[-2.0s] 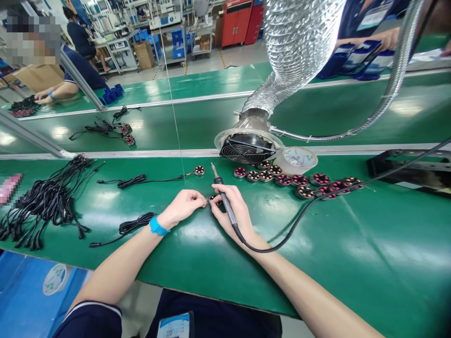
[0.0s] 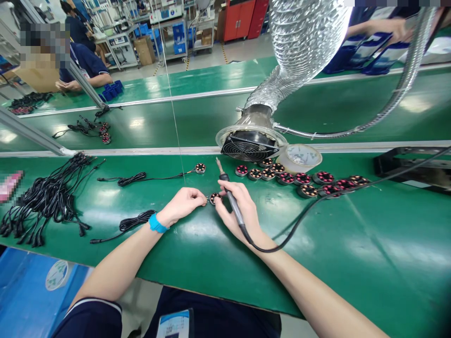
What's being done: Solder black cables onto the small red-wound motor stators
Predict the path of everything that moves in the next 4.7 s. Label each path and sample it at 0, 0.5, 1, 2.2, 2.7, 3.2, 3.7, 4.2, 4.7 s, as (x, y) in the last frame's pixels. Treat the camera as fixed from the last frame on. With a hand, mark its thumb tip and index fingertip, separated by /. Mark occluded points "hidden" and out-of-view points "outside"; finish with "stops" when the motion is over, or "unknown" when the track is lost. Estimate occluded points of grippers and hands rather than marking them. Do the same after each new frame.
grey soldering iron: (232, 199) (226, 197) (236, 198) (268, 212) (236, 199) (225, 197) (227, 194) (225, 197) (222, 201)
left hand: (206, 201)/(207, 206) (206, 202)/(207, 205) (208, 201)/(207, 205) (209, 201)/(208, 206) (209, 202)/(209, 206) (210, 198)/(206, 204) (206, 194)/(197, 199) (209, 198)/(206, 200) (210, 192)/(205, 198)
right hand: (219, 197)/(218, 183) (216, 203)/(214, 181) (220, 197)/(221, 178) (246, 198)/(235, 203) (227, 194)/(221, 180) (217, 201)/(213, 180) (217, 199)/(214, 180) (216, 201)/(212, 182) (213, 201)/(207, 186)

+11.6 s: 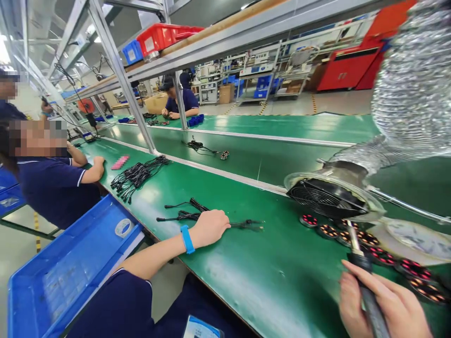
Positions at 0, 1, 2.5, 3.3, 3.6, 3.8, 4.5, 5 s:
grey soldering iron: hidden (376, 298) (366, 292) (393, 295) (300, 236) (299, 230) outside outside
bundled black cable: (189, 217) (194, 219) (201, 212) stops
bunch of red-wound motor stators: (377, 253) (377, 253) (377, 253) (377, 253) (377, 253) (377, 253) (423, 272) (392, 257)
thin solder wire: (261, 155) (261, 155) (261, 155) (251, 162) (246, 171) stops
left hand: (230, 225)/(224, 225) (229, 224)/(228, 227) (260, 196)/(260, 188) (253, 194)/(255, 198) (248, 208)/(247, 211) (252, 215)/(247, 216) outside outside

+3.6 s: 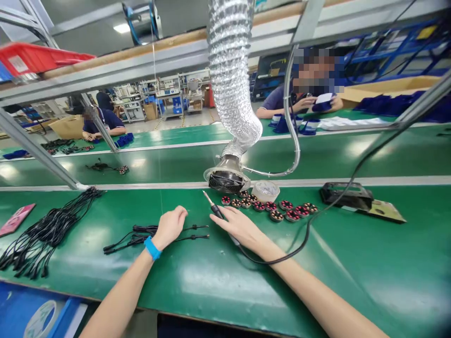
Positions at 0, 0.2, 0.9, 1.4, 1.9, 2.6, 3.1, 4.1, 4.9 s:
grey soldering iron: (221, 219) (220, 214) (318, 206) (303, 207) (281, 219) (241, 225) (226, 224) (217, 210) (213, 213)
red-wound motor stator: (225, 200) (225, 200) (225, 200) (225, 200) (225, 200) (225, 200) (225, 200) (211, 215) (207, 213)
bunch of red-wound motor stators: (273, 208) (273, 208) (275, 207) (263, 206) (251, 204) (248, 210) stops
left hand: (186, 213)/(187, 216) (191, 218)/(189, 220) (292, 221)/(277, 198) (291, 222)/(281, 201) (258, 219)/(265, 209) (200, 218)/(201, 209) (181, 208)/(179, 211) (199, 208)/(198, 212) (204, 207)/(207, 212)
right hand: (226, 220)/(212, 217) (221, 215)/(210, 211) (304, 200)/(304, 189) (296, 196)/(292, 189) (275, 209)/(277, 200) (242, 232)/(230, 220) (225, 227)/(214, 220) (209, 216)/(207, 205) (208, 215)/(202, 203)

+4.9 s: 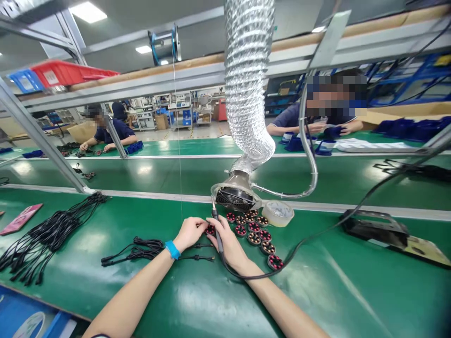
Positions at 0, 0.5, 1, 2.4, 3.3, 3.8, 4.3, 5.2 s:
left hand: (209, 224)/(211, 230) (206, 226)/(205, 234) (205, 225)/(205, 233) (206, 222)/(203, 227) (208, 229)/(202, 234) (206, 227)/(200, 234) (206, 234)/(208, 234) (205, 226)/(203, 230)

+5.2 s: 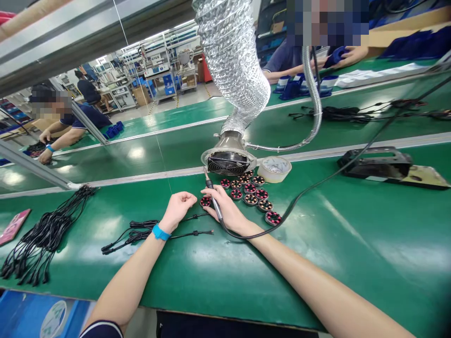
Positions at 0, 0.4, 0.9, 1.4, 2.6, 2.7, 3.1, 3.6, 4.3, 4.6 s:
grey soldering iron: (214, 200) (214, 200) (218, 201) (215, 203) (219, 205) (218, 203) (214, 210) (216, 207) (228, 200) (238, 198)
left hand: (198, 199)/(197, 203) (204, 202)/(202, 208) (204, 217)/(200, 217) (197, 207)/(198, 206) (201, 204)/(198, 210) (201, 204)/(198, 210) (212, 217)/(202, 223) (206, 213)/(201, 219) (197, 201)/(195, 206) (198, 201)/(195, 207)
right hand: (207, 206)/(201, 193) (206, 205)/(201, 193) (210, 205)/(204, 192) (205, 208)/(201, 195) (204, 206)/(205, 193) (204, 206)/(205, 194) (203, 211)/(198, 201) (205, 208)/(202, 198) (217, 194)/(213, 184) (221, 192)/(214, 195)

